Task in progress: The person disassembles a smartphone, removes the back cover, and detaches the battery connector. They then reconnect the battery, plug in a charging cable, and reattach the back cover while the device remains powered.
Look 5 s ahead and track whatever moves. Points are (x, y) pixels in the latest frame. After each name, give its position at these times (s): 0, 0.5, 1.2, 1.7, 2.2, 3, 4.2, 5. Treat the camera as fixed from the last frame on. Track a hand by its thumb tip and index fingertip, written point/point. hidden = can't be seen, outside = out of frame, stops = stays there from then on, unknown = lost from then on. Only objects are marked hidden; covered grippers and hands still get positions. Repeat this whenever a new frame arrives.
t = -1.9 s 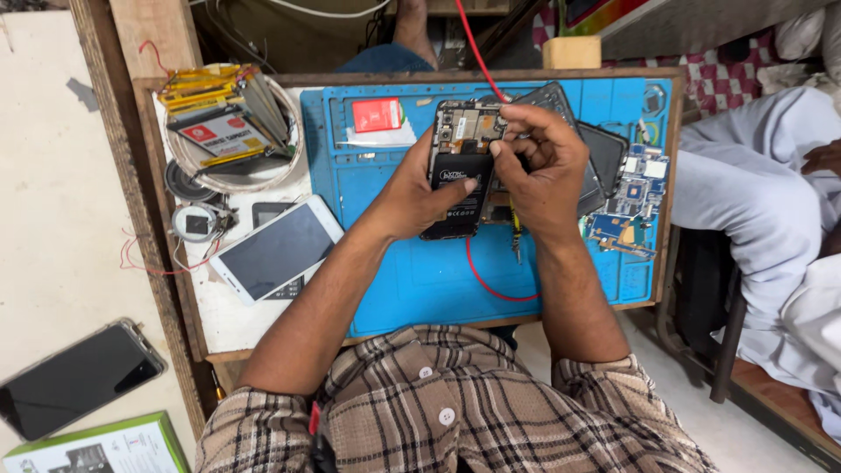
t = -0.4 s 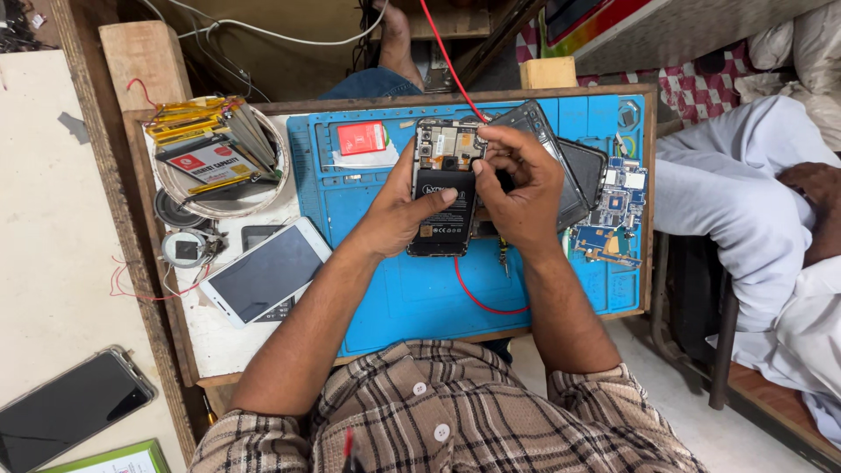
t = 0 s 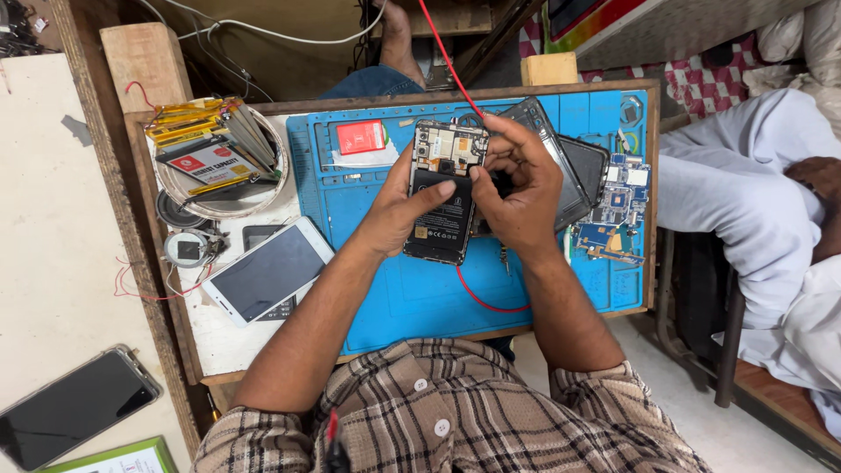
opened smartphone with exposed battery: (445, 192) (436, 204) (389, 188) (388, 177) (381, 170) (379, 180) (413, 185) (412, 176)
black phone back cover: (549, 145) (549, 145) (549, 145) (520, 163) (540, 149) (566, 131) (591, 124) (571, 172)
left hand: (450, 186)/(448, 134) (445, 166)/(454, 153) (413, 152)/(442, 169) (371, 134)/(422, 141) (360, 127)/(423, 118) (359, 136)/(430, 127) (398, 133)/(432, 128) (403, 128)/(426, 122)
right hand: (471, 168)/(488, 119) (456, 188)/(475, 133) (444, 190)/(466, 144) (481, 161)/(504, 120) (519, 205)/(568, 107) (504, 188)/(572, 89) (570, 152)/(570, 96) (559, 159)/(575, 118)

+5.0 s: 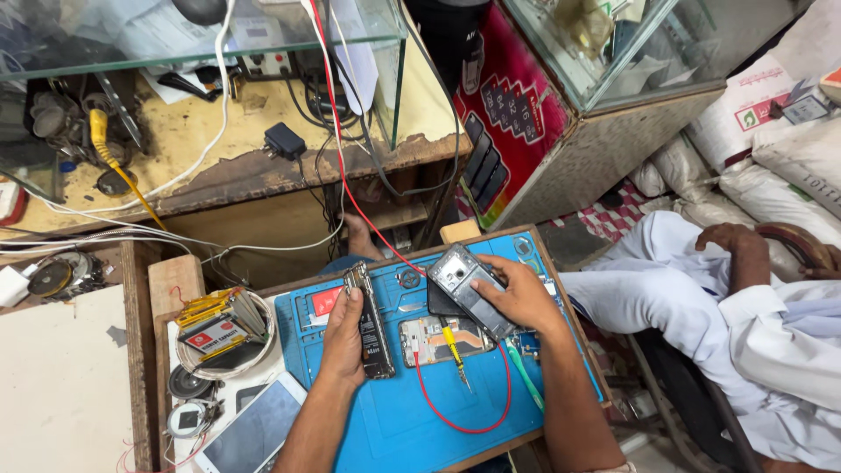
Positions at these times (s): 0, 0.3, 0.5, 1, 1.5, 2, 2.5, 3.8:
opened smartphone with exposed battery: (369, 322) (369, 323) (369, 324) (370, 323) (368, 298) (363, 296) (364, 298) (364, 303)
black phone back cover: (470, 289) (470, 289) (471, 291) (468, 287) (459, 279) (448, 281) stops
left hand: (356, 289)/(373, 283) (356, 288)/(373, 278) (358, 288)/(375, 279) (359, 288)/(376, 281) (350, 285)/(351, 265) (333, 287)/(358, 265) (319, 289)/(358, 279) (378, 310)/(340, 259)
right hand: (473, 286)/(476, 258) (471, 290)/(477, 259) (470, 292)/(474, 263) (462, 306)/(475, 261) (472, 319)/(475, 255) (409, 334)/(408, 286) (380, 308)/(384, 289) (368, 363)/(369, 271)

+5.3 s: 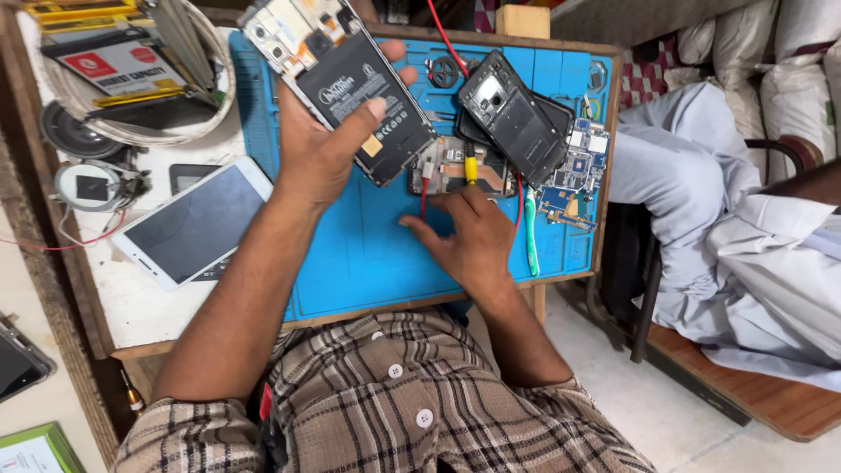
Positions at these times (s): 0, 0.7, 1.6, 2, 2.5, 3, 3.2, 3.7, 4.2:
opened smartphone with exposed battery: (339, 81) (321, 86) (267, 87) (271, 86) (266, 86) (250, 87) (252, 85) (262, 87) (275, 92)
red charging cable: (424, 204) (440, 113) (420, 176) (417, 165) (417, 157) (417, 151) (415, 153) (422, 149) (429, 153)
left hand: (381, 107)/(362, 44) (363, 98)/(325, 18) (283, 96)/outside (285, 92)/outside (297, 98)/outside (304, 95)/(278, 21) (308, 91)/outside (312, 95)/outside (319, 94)/outside
right hand: (409, 223)/(435, 208) (449, 130)/(447, 117) (405, 167)/(413, 159) (411, 161)/(410, 169) (413, 153)/(412, 166) (412, 143)/(411, 156) (412, 147)/(407, 158) (409, 152)/(411, 133) (409, 153)/(409, 133)

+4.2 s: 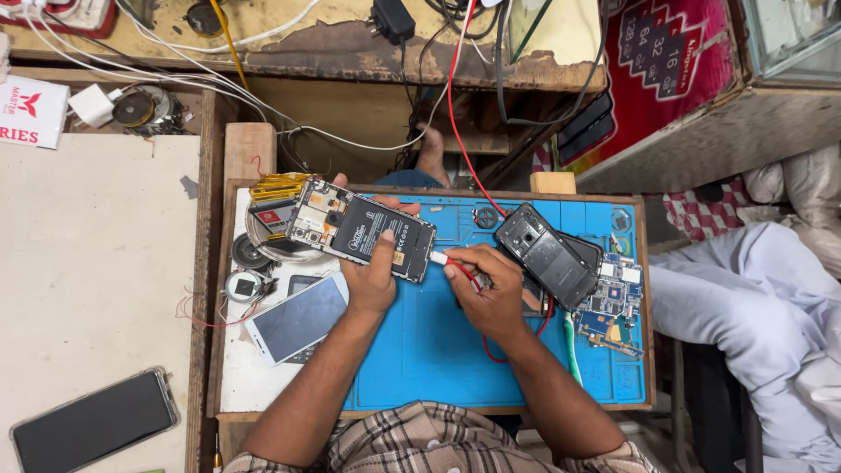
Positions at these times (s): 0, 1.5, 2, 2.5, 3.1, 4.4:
opened smartphone with exposed battery: (361, 230) (366, 230) (366, 230) (367, 231) (372, 231) (443, 275)
red charging cable: (463, 268) (463, 274) (462, 274) (462, 276) (459, 277) (455, 389)
left hand: (388, 231)/(340, 181) (393, 237)/(349, 181) (392, 237)/(350, 182) (392, 239)/(351, 181) (397, 237)/(362, 183) (451, 298)/(472, 276)
right hand: (448, 268)/(448, 254) (446, 273)/(446, 261) (445, 273)/(445, 263) (445, 275)/(445, 263) (438, 279)/(444, 262) (468, 263)/(486, 232)

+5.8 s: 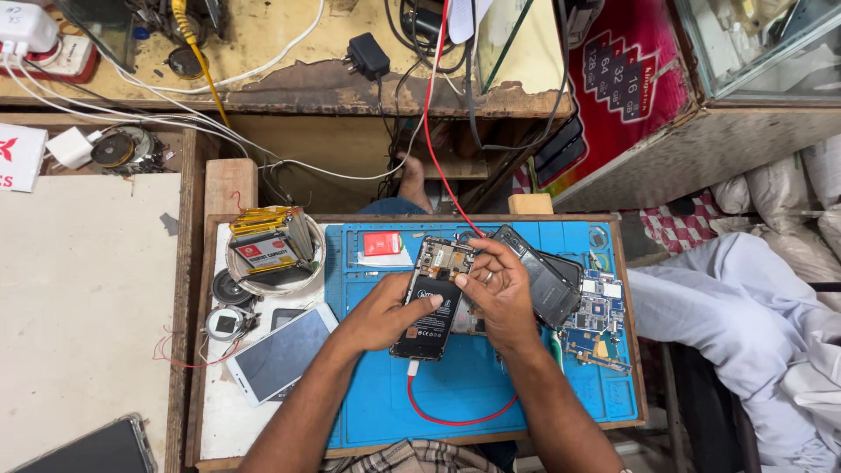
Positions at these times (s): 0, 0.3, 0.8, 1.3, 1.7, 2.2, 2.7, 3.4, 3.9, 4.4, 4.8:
opened smartphone with exposed battery: (432, 300) (432, 300) (437, 298) (450, 293) (453, 292) (449, 288) (448, 285) (445, 287) (442, 284) stops
left hand: (438, 301)/(442, 301) (438, 303)/(444, 298) (441, 297)/(444, 284) (445, 303)/(443, 251) (447, 300)/(443, 249) (441, 307)/(431, 256) (441, 301)/(429, 250) (441, 302)/(427, 251) (438, 303)/(424, 248) (414, 312)/(422, 248) (391, 299)/(421, 248)
right hand: (458, 278)/(470, 242) (458, 279)/(471, 242) (461, 276)/(476, 240) (470, 270)/(483, 235) (474, 269)/(485, 235) (468, 270)/(480, 234) stops

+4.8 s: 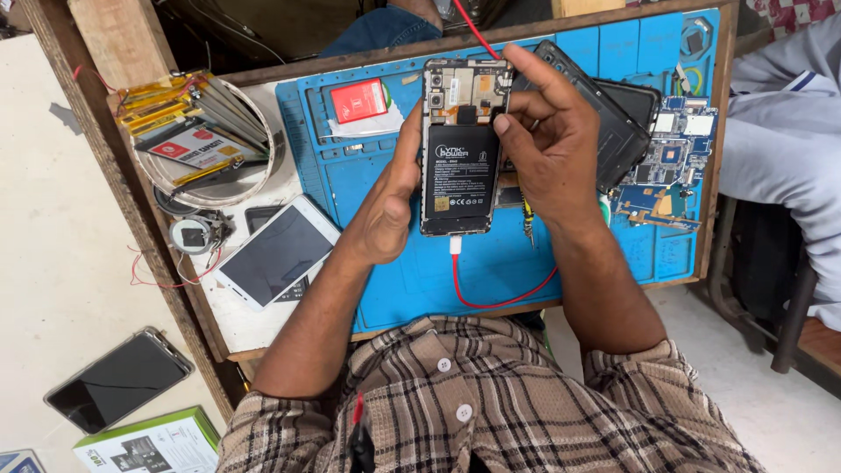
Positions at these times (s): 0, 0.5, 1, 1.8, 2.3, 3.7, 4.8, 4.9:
left hand: (389, 205)/(430, 95) (384, 220)/(424, 94) (456, 208)/(434, 89) (466, 180)/(429, 76) (462, 177)/(423, 74) (461, 175)/(426, 77) (466, 188)/(426, 86) (468, 186)/(430, 85)
right hand: (497, 118)/(513, 51) (498, 115)/(515, 59) (504, 115)/(532, 37) (505, 113)/(514, 75) (501, 114)/(513, 89) (499, 116)/(511, 89) (496, 121)/(513, 79) (498, 119)/(514, 73)

